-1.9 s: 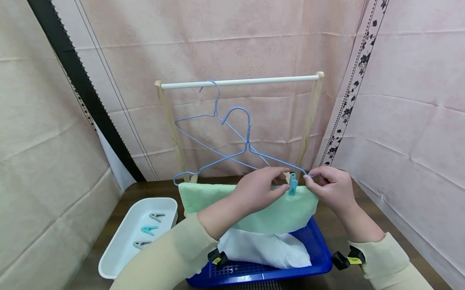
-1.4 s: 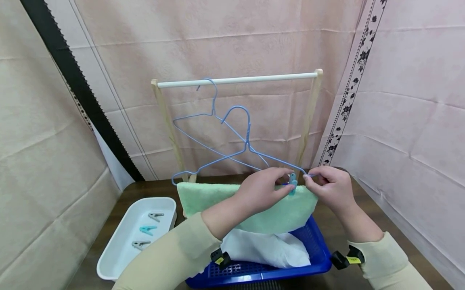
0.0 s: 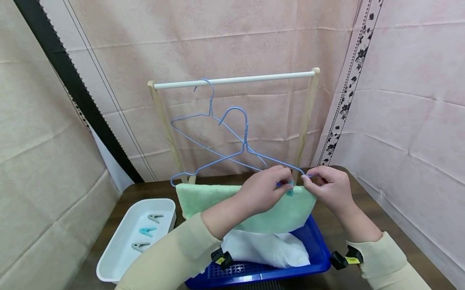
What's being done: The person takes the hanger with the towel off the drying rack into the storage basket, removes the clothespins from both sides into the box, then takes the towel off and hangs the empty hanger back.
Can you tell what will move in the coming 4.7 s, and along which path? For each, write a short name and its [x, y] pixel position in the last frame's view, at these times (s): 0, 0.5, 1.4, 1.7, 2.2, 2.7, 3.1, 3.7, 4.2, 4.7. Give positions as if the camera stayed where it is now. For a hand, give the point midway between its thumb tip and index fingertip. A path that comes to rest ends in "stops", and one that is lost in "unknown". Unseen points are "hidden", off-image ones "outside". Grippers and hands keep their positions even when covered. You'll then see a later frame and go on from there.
light green towel: [258, 219] [256, 218] [256, 215] [254, 214] [253, 210] [249, 210] stops
teal clothespin: [290, 188] [290, 188] [285, 184] [280, 182] [266, 184] [247, 187] [229, 192] [207, 204] [183, 210] [172, 216]
left hand: [289, 188] [288, 186] [281, 184] [277, 184] [265, 182] [246, 187] [229, 192] [207, 203] [184, 209] [172, 215]

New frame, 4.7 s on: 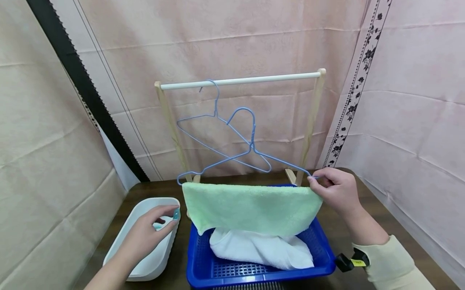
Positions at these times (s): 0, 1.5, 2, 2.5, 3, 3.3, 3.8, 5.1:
teal clothespin: [177, 214] [136, 248] [136, 254] [138, 256] [137, 257] [137, 258] [134, 261] [134, 261]
left hand: [177, 214] [142, 252] [139, 259] [139, 261] [139, 261] [139, 259] [140, 247] [182, 201]

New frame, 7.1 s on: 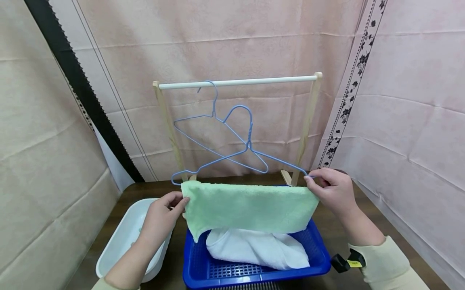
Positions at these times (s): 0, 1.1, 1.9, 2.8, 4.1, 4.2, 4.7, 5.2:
left hand: [187, 198] [200, 212] [207, 221] [208, 231] [206, 234] [206, 232] [197, 217] [184, 190]

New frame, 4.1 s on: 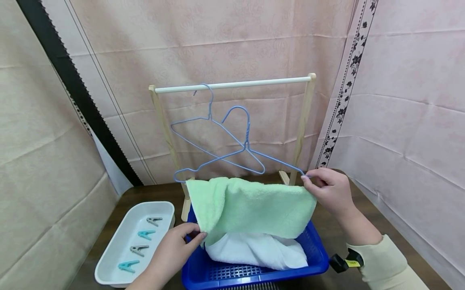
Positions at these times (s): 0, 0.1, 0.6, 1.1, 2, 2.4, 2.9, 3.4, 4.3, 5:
left hand: [204, 235] [204, 233] [194, 218] [181, 192] [185, 197] [192, 206] [198, 216] [203, 223] [209, 232] [211, 241]

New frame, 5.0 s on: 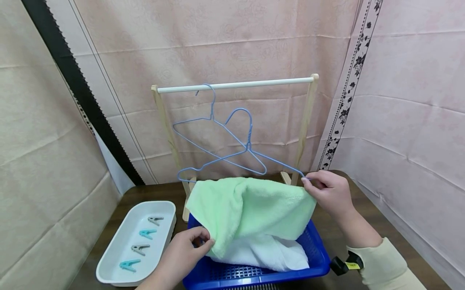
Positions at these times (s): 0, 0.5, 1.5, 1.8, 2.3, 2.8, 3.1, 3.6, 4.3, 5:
light green towel: [249, 209] [249, 210] [248, 212] [247, 214] [247, 214] [247, 214] [248, 214] [250, 215] [253, 217] [254, 221]
left hand: [212, 242] [211, 242] [196, 223] [187, 207] [183, 195] [186, 195] [188, 199] [196, 208] [202, 217] [205, 223]

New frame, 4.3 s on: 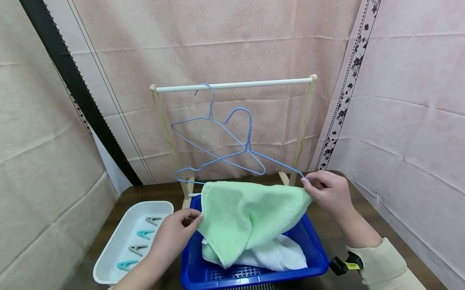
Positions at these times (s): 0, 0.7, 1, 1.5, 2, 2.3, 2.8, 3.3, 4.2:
blue wire hanger: [248, 147] [249, 148] [249, 148] [249, 146] [250, 146] [249, 147] [248, 148] [249, 147] [276, 118]
light green towel: [251, 217] [253, 221] [254, 222] [254, 222] [255, 222] [256, 222] [250, 234] stops
left hand: [201, 217] [204, 223] [204, 224] [205, 232] [204, 233] [204, 233] [203, 233] [201, 230] [171, 182]
right hand: [301, 181] [302, 182] [302, 181] [303, 180] [302, 180] [302, 182] [301, 182] [303, 181] [329, 163]

